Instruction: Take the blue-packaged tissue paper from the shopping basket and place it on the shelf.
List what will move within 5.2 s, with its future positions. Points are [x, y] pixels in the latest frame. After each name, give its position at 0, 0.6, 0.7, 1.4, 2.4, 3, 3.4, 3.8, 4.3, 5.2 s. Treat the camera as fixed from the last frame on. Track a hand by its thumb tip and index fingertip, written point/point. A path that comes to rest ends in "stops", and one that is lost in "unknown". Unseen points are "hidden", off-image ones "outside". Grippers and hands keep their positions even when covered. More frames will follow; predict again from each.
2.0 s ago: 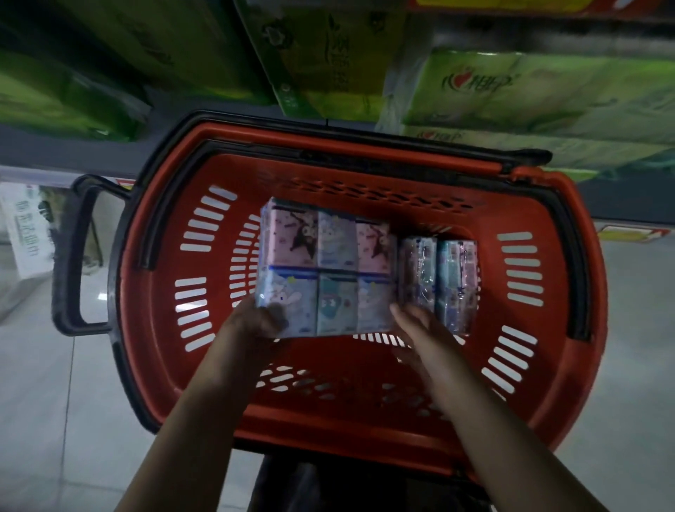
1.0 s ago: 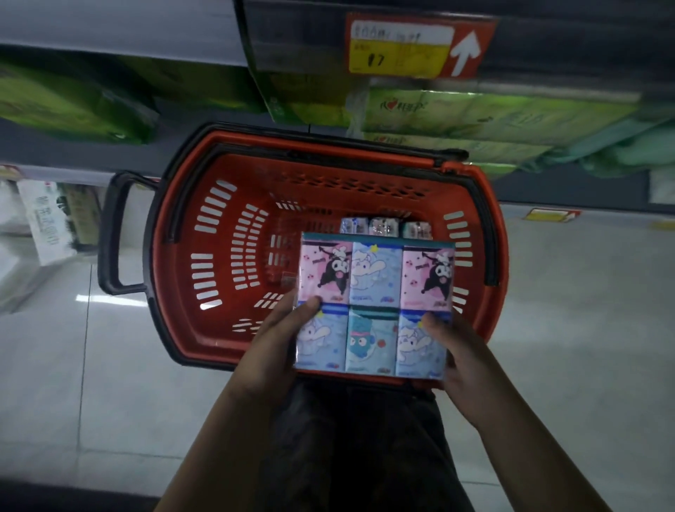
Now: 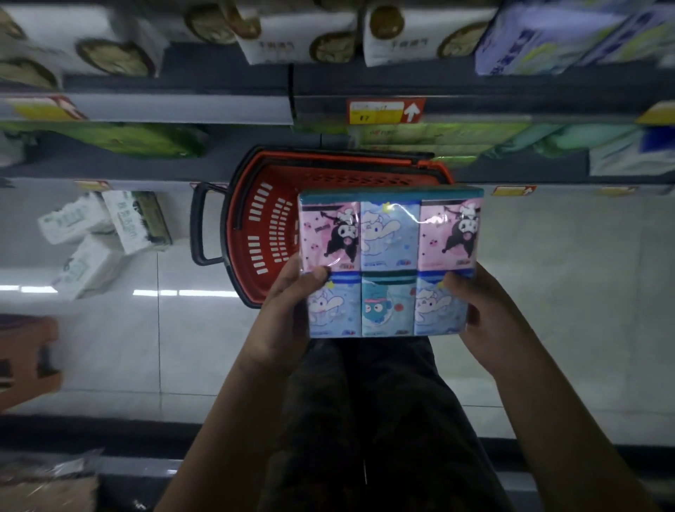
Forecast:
blue Sanrio tissue multipack: [388, 264] [427, 276] [446, 282] hidden hidden hidden hidden hidden hidden hidden
left hand: [337, 266]/[334, 248] [337, 287]/[346, 254] [327, 302]/[345, 252] unknown
right hand: [434, 280]/[421, 254] [534, 304]/[473, 261] [587, 323]/[498, 262] unknown

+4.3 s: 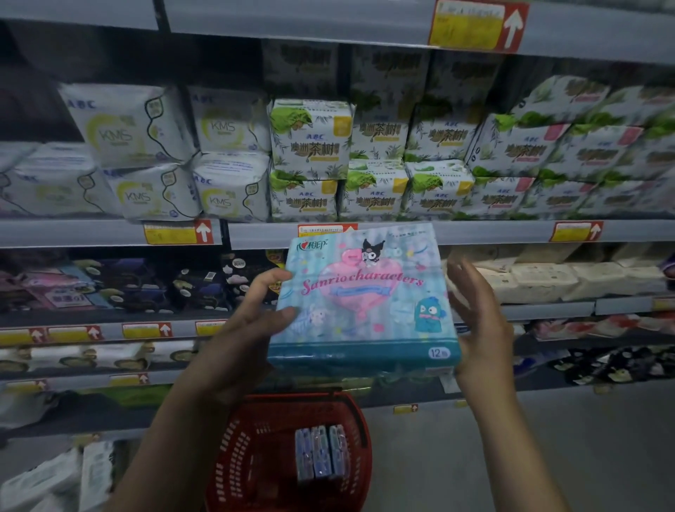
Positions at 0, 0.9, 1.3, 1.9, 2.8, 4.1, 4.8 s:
blue Sanrio tissue multipack: [364, 298] [365, 308] [360, 319] [353, 303] [458, 219] [481, 99] outside
left hand: [298, 317]/[299, 281] [300, 282]/[309, 268] [299, 293]/[314, 284] [300, 278]/[311, 268] [450, 203]/[412, 192] [464, 63]/[409, 60] outside
right hand: [427, 304]/[455, 255] [424, 318]/[411, 311] [411, 317]/[411, 320] [404, 301]/[402, 301] [533, 205]/[512, 205] [641, 78]/[559, 75] outside

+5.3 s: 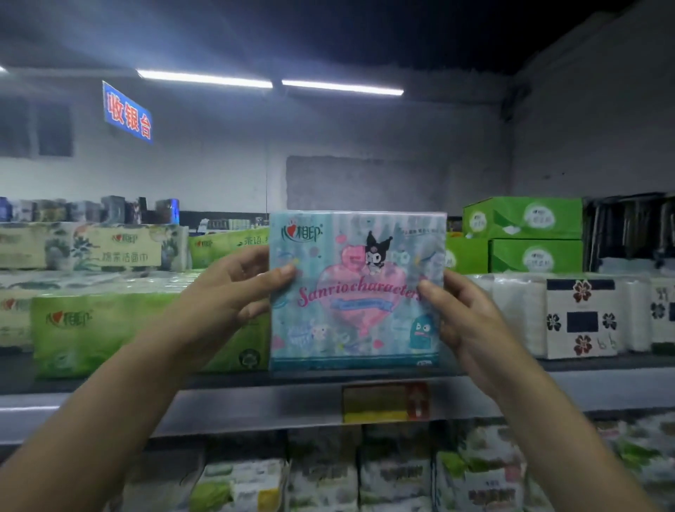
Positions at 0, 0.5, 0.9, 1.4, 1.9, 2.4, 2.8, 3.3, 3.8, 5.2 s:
blue Sanrio tissue multipack: [356, 290] [356, 245] [351, 235] [344, 256] [341, 279] [340, 288] stops
left hand: [298, 279]/[307, 258] [316, 241]/[312, 224] [324, 227]/[314, 210] [313, 249]/[310, 233] [310, 273]/[307, 262] [311, 281]/[310, 277] [322, 283]/[300, 260] [315, 258]/[302, 238] [317, 230]/[308, 214] [259, 299]/[269, 282]
right hand: [420, 281]/[408, 272] [396, 241]/[395, 229] [385, 235]/[379, 229] [375, 256]/[372, 255] [366, 276]/[372, 275] [366, 288]/[373, 266] [364, 279]/[374, 244] [373, 245]/[375, 230] [381, 222]/[377, 210] [455, 294]/[442, 277]

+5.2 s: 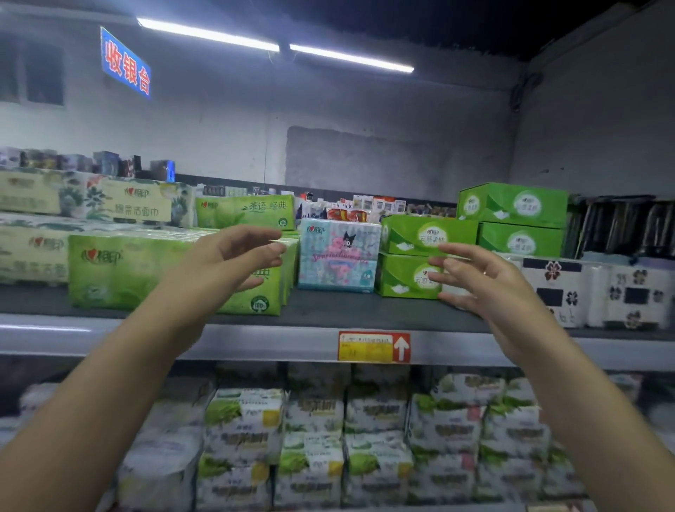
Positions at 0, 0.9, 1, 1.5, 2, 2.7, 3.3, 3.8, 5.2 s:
left hand: [281, 247]/[288, 236] [239, 338]/[249, 320] [209, 341]/[221, 320] [160, 367]/[188, 330] [180, 422]/[193, 401] outside outside outside outside
right hand: [444, 260]/[434, 245] [404, 324]/[398, 302] [389, 333]/[385, 311] [341, 356]/[338, 332] [326, 421]/[325, 399] outside outside outside outside

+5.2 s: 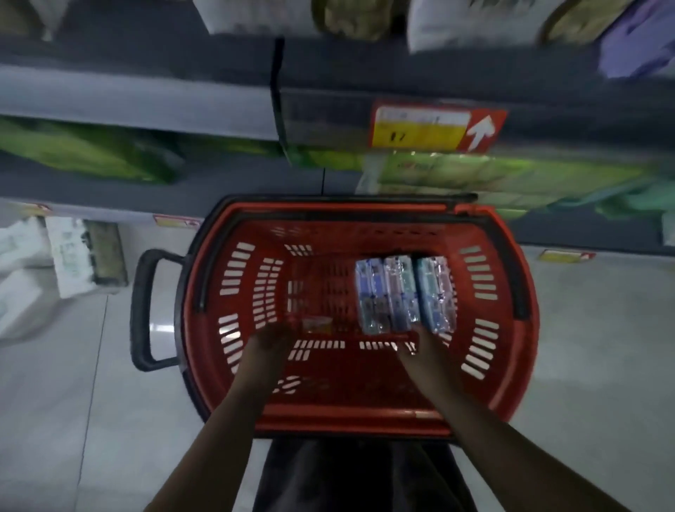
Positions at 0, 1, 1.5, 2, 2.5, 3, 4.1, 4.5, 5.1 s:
blue Sanrio tissue multipack: [371, 296] [371, 296] [363, 292] [342, 309] [350, 303] [377, 325] outside hidden hidden
left hand: [300, 329]/[305, 329] [314, 322]/[320, 320] [298, 318]/[304, 324] [297, 326]/[295, 335] [302, 298]/[309, 303] [318, 327]/[324, 321] outside/[327, 506] unknown
right hand: [398, 342]/[410, 318] [362, 318]/[388, 289] [356, 314]/[384, 291] [364, 330]/[372, 314] [400, 334]/[385, 306] [433, 329]/[415, 318] unknown

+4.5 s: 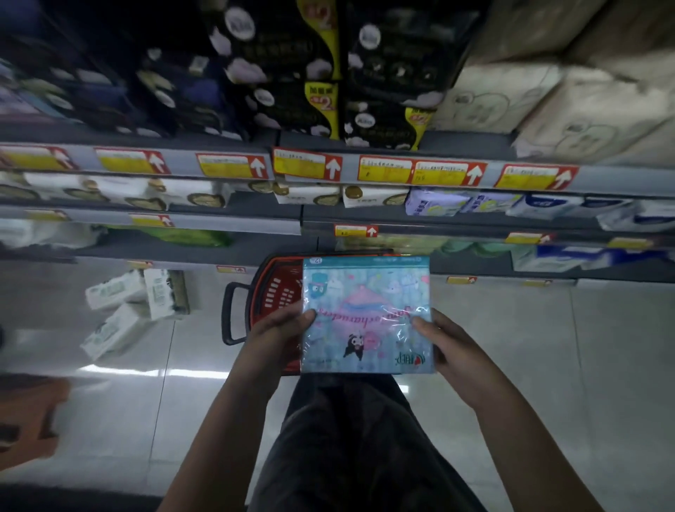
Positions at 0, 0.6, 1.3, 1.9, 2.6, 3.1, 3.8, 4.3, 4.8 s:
blue Sanrio tissue multipack: [367, 315] [409, 298] [588, 122] [662, 4] [538, 117] [491, 26] hidden hidden hidden
left hand: [314, 317]/[322, 312] [311, 304]/[318, 281] [380, 124]/[398, 132] unknown
right hand: [411, 323]/[394, 307] [501, 313]/[455, 280] outside unknown

